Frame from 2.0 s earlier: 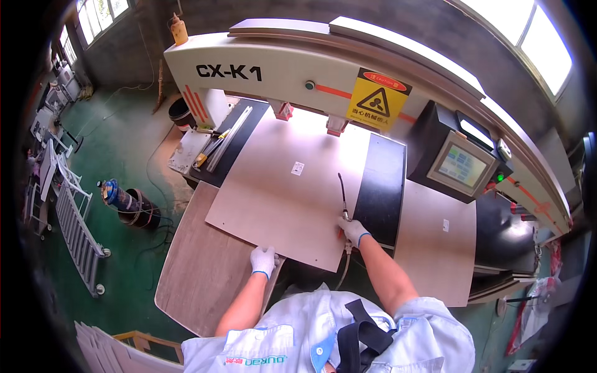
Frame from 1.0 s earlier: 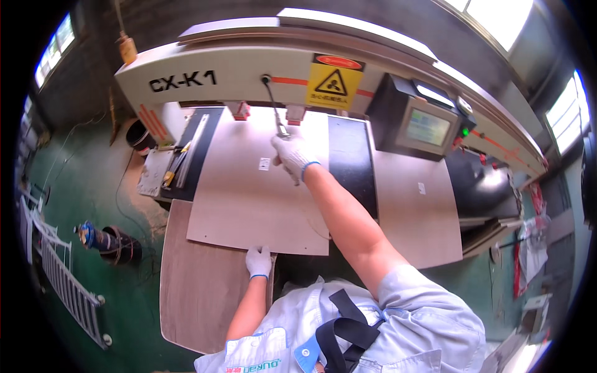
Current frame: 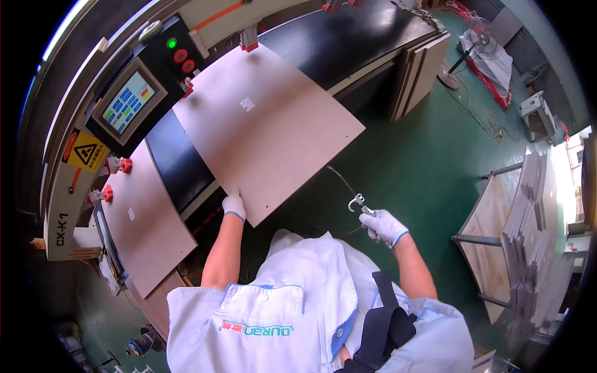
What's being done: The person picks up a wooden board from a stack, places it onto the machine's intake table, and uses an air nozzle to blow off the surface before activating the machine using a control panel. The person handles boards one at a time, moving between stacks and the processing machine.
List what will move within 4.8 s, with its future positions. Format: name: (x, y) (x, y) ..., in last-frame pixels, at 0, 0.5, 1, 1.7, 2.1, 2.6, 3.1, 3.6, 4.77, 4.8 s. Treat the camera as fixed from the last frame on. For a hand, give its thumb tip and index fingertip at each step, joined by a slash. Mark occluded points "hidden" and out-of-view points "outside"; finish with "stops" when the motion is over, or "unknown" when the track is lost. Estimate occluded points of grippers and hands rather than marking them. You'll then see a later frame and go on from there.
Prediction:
air blow gun with long nozzle: (360, 203) (422, 158) (419, 98) (340, 125) (342, 94) (329, 87) (319, 84) (286, 139) (286, 110) (286, 109)
wooden board with white label: (261, 126) (312, 104) (320, 105) (289, 128) (282, 111) (265, 110) (260, 118) (259, 115) (258, 123) (259, 123)
left hand: (237, 185)/(240, 189) (240, 162)/(247, 157) (286, 210)/(281, 211) (365, 188)/(367, 190) (290, 215)/(285, 213) (274, 203)/(271, 201) (273, 207)/(270, 203) (267, 214)/(258, 215) (269, 207)/(262, 218) (270, 207)/(262, 219)
right hand: (362, 218)/(366, 228) (420, 158)/(409, 165) (413, 93)/(410, 102) (342, 133)/(348, 141) (342, 103)/(349, 110) (329, 97)/(338, 104) (318, 93)/(325, 97) (298, 146)/(309, 142) (287, 112)/(294, 121) (287, 112)/(293, 121)

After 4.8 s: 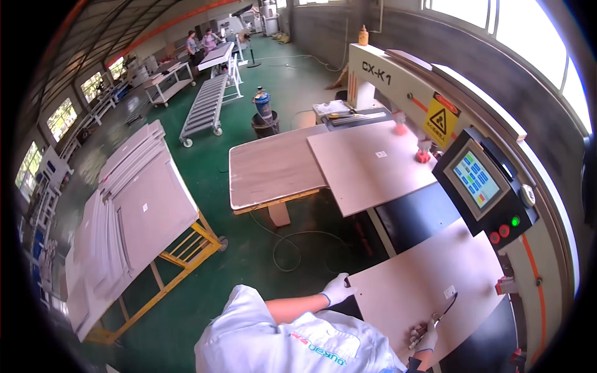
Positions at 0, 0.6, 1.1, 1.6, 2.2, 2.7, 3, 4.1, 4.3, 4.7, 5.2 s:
air blow gun with long nozzle: (437, 318) (434, 321) (379, 313) (378, 294) (347, 266) (410, 294) (492, 321) (402, 280) (374, 239) (343, 183) (313, 218)
wooden board with white label: (372, 164) (372, 164) (372, 164) (372, 164) (372, 164) (371, 159) (376, 159) (364, 169) (311, 161) (275, 164) (263, 181)
left hand: (356, 289)/(348, 278) (295, 323)/(286, 322) (304, 327)/(298, 321) (284, 308)/(280, 309) (282, 249)/(280, 252) (345, 209)/(346, 216) (344, 206)/(346, 214) (317, 206)/(318, 210) (232, 184)/(233, 184) (237, 216)/(236, 222) (211, 233)/(215, 240)
right hand: (434, 318)/(423, 323) (432, 315)/(422, 323) (372, 325)/(371, 332) (373, 301)/(369, 309) (342, 275)/(337, 285) (404, 299)/(396, 306) (485, 320)/(474, 323) (403, 288)/(402, 298) (379, 256)/(387, 267) (338, 195)/(341, 205) (310, 227)/(311, 235)

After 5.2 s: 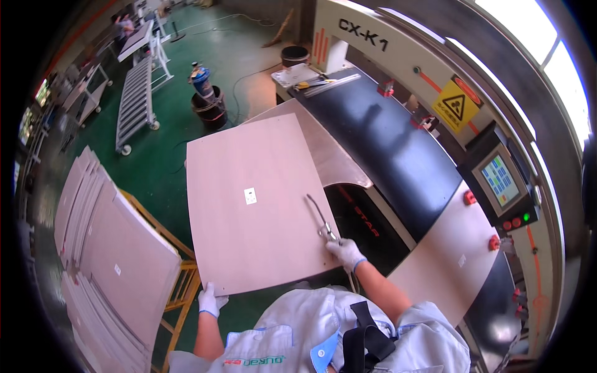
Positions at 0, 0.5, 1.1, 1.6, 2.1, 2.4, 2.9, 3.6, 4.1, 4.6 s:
air blow gun with long nozzle: (327, 230) (367, 254) (380, 200) (369, 182) (385, 229) (393, 305) (388, 309) (378, 316) (381, 319) (382, 328)
wooden board with white label: (254, 203) (348, 185) (373, 144) (363, 131) (363, 135) (364, 137) (368, 137) (368, 143) stops
left hand: (211, 281)/(217, 283) (285, 234)/(277, 230) (330, 195)/(330, 169) (319, 181)/(320, 155) (320, 179)/(319, 153) (319, 175)/(318, 152) (344, 205)/(342, 186) (326, 249)/(319, 246) (318, 262)/(310, 260) (325, 262)/(318, 259)
right hand: (328, 243)/(331, 250) (362, 265)/(361, 273) (375, 209)/(371, 220) (364, 191)/(362, 202) (375, 235)/(372, 238) (387, 297)/(380, 298) (378, 309)/(372, 312) (368, 317)/(363, 322) (373, 320)/(366, 325) (374, 326)/(366, 332)

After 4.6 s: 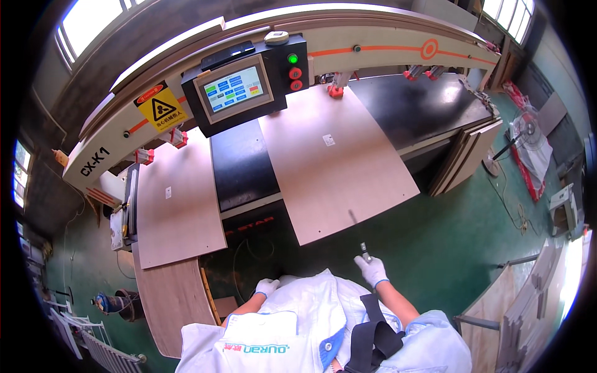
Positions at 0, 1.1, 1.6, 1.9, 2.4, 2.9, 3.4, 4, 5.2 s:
air blow gun with long nozzle: (364, 249) (336, 252) (338, 258) (327, 263) (325, 265) (339, 276) (393, 278) (411, 167) (491, 294)
wooden board with white label: (334, 159) (334, 159) (334, 159) (334, 159) (334, 159) (334, 159) (334, 158) (345, 171) (554, 259)
left hand: (278, 281)/(275, 284) (137, 134)/(121, 133) (142, 137)/(126, 131) (143, 138)/(127, 131) (149, 138)/(133, 131) (173, 151)/(170, 148) (295, 205)/(297, 208) (306, 236)/(308, 241) (539, 240)/(533, 239)
right hand: (357, 258)/(362, 266) (325, 258)/(329, 268) (327, 262)/(325, 273) (317, 269)/(322, 278) (317, 270)/(320, 279) (335, 283)/(340, 291) (387, 279)/(382, 288) (411, 174)/(412, 181) (491, 287)/(488, 282)

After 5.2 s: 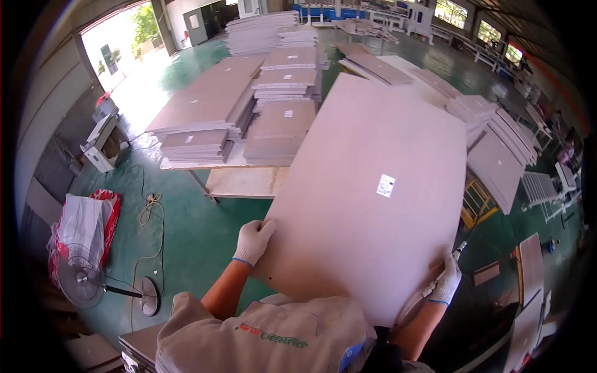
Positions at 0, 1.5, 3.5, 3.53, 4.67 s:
air blow gun with long nozzle: (461, 249) (214, 118) (267, 231) (277, 246) (437, 290)
wooden board with white label: (373, 191) (179, 96) (198, 90) (198, 90) hidden
left hand: (272, 223)/(267, 232) (190, 139)/(194, 144) (253, 129)/(257, 132) (263, 129)/(266, 132) (473, 175)/(471, 176)
right hand: (447, 254)/(440, 261) (213, 121)/(220, 121) (255, 228)/(257, 239) (267, 240)/(266, 251) (430, 288)/(425, 292)

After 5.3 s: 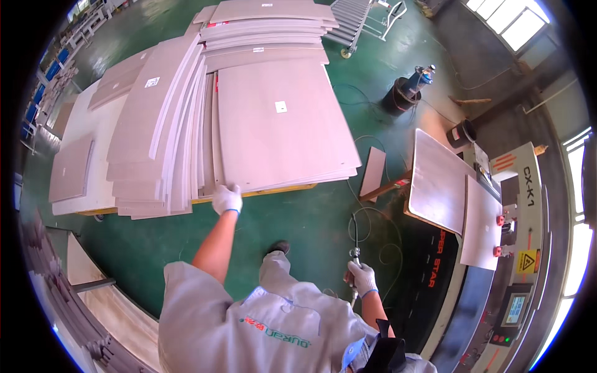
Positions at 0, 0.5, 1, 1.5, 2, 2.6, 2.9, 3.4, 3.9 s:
air blow gun with long nozzle: (356, 255) (340, 197) (407, 272) (420, 359) (422, 367) outside outside (469, 369) (450, 336)
wooden board with white label: (282, 119) (300, 134) (340, 213) (414, 301) (436, 332) (449, 337) (448, 337) (453, 337) (453, 337)
left hand: (235, 185)/(226, 191) (310, 228)/(312, 240) (251, 196)/(245, 198) (370, 255)/(357, 259) (400, 327)/(392, 329) (434, 317)/(429, 317) (433, 317)/(427, 318) (431, 300)/(424, 302) (449, 249)/(443, 253)
right hand: (351, 262)/(350, 271) (338, 204)/(330, 211) (397, 276)/(390, 283) (413, 357)/(409, 358) (421, 366)/(416, 368) outside outside (469, 367)/(465, 368) (447, 340)/(442, 342)

